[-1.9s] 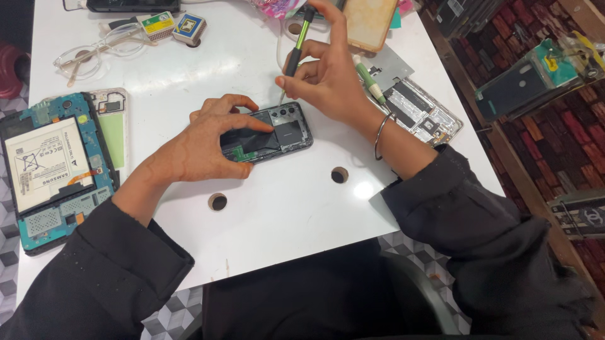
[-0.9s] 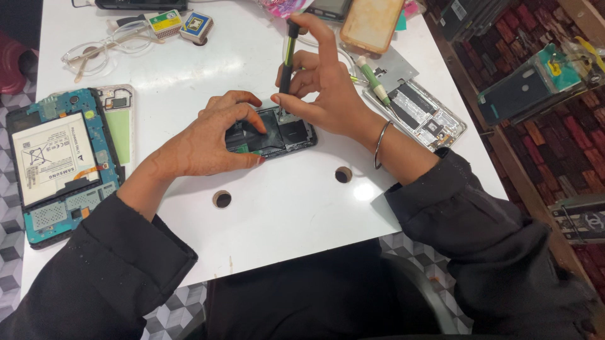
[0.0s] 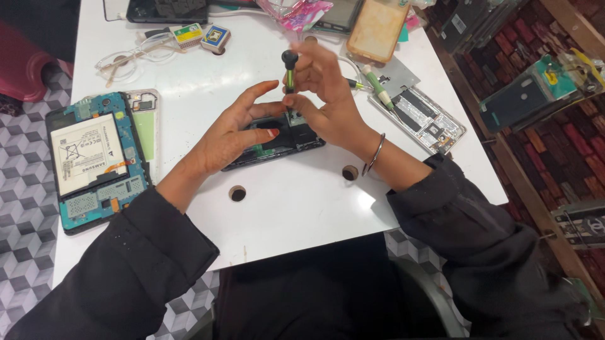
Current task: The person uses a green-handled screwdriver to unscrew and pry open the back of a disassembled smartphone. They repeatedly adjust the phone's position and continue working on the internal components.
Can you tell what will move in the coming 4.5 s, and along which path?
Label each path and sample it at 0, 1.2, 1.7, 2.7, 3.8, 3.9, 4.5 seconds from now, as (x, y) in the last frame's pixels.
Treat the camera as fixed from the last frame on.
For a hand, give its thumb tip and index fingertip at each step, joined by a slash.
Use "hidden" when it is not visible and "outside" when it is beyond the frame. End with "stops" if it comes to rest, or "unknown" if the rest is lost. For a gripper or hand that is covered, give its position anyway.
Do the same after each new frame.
left hand: (271, 136)/(275, 84) (268, 123)/(276, 88) (275, 119)/(280, 103) (272, 128)/(282, 113) (272, 133)/(281, 119) (277, 141)/(282, 122) (285, 170)/(282, 118)
right hand: (286, 99)/(296, 48) (304, 104)/(304, 39) (303, 105)/(299, 42) (303, 106)/(303, 46) (292, 109)/(296, 59) (286, 107)/(290, 52) (296, 99)/(293, 51)

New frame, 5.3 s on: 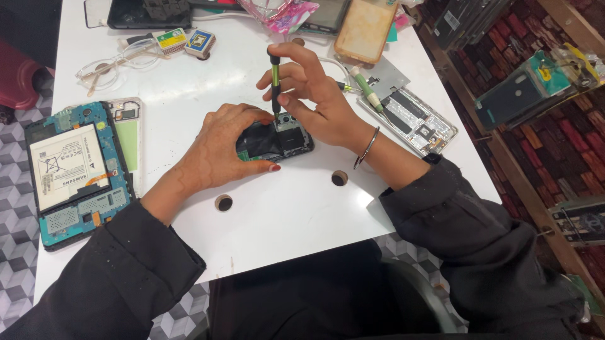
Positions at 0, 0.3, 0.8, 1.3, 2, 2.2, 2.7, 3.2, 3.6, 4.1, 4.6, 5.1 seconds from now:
green and black screwdriver: (275, 85) (276, 88) (278, 85) (275, 87) (281, 81) (282, 80) (282, 80) (282, 81) (283, 79) (282, 81) (282, 87) (289, 99)
left hand: (276, 172)/(272, 124) (275, 169)/(272, 125) (274, 167)/(274, 131) (274, 168)/(273, 133) (275, 170)/(270, 135) (275, 170)/(269, 136) (277, 168)/(269, 136) (270, 158)/(266, 136) (269, 158)/(264, 137) (269, 158)/(264, 136) (269, 158)/(264, 136) (275, 169)/(264, 136)
right hand: (282, 103)/(278, 55) (273, 111)/(274, 56) (278, 108)/(278, 50) (272, 118)/(271, 51) (287, 104)/(284, 42) (289, 104)/(286, 42) (289, 104)/(287, 42) (293, 105)/(286, 44) (292, 105)/(288, 43) (291, 105)/(287, 44) (294, 110)/(285, 49) (296, 119)/(282, 62)

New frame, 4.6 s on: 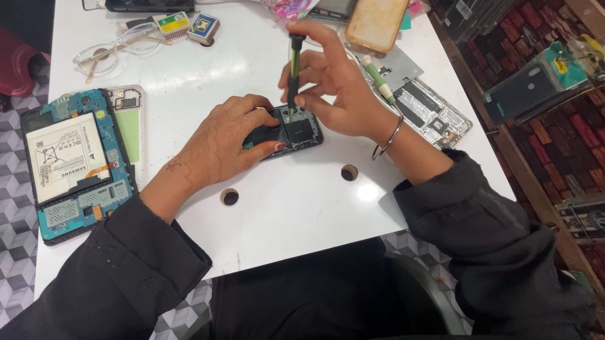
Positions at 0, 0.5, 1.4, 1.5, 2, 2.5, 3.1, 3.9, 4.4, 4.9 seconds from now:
green and black screwdriver: (293, 76) (301, 88) (312, 74) (318, 61) (317, 74) (314, 78) stops
black smartphone with back removed: (270, 133) (271, 134) (255, 122) (255, 122) (252, 122) stops
left hand: (277, 150)/(272, 128) (283, 161)/(272, 127) (272, 153)/(270, 119) (271, 152)/(269, 118) (269, 152)/(269, 115) (270, 151)/(268, 115) (270, 152)/(268, 104) stops
right hand: (304, 100)/(298, 34) (307, 110)/(294, 48) (310, 93)/(320, 36) (314, 86)/(335, 30) (313, 88)/(331, 43) (311, 94)/(327, 53) (310, 95)/(326, 53) (311, 93)/(325, 53) (312, 92)/(324, 51) (304, 95)/(324, 49)

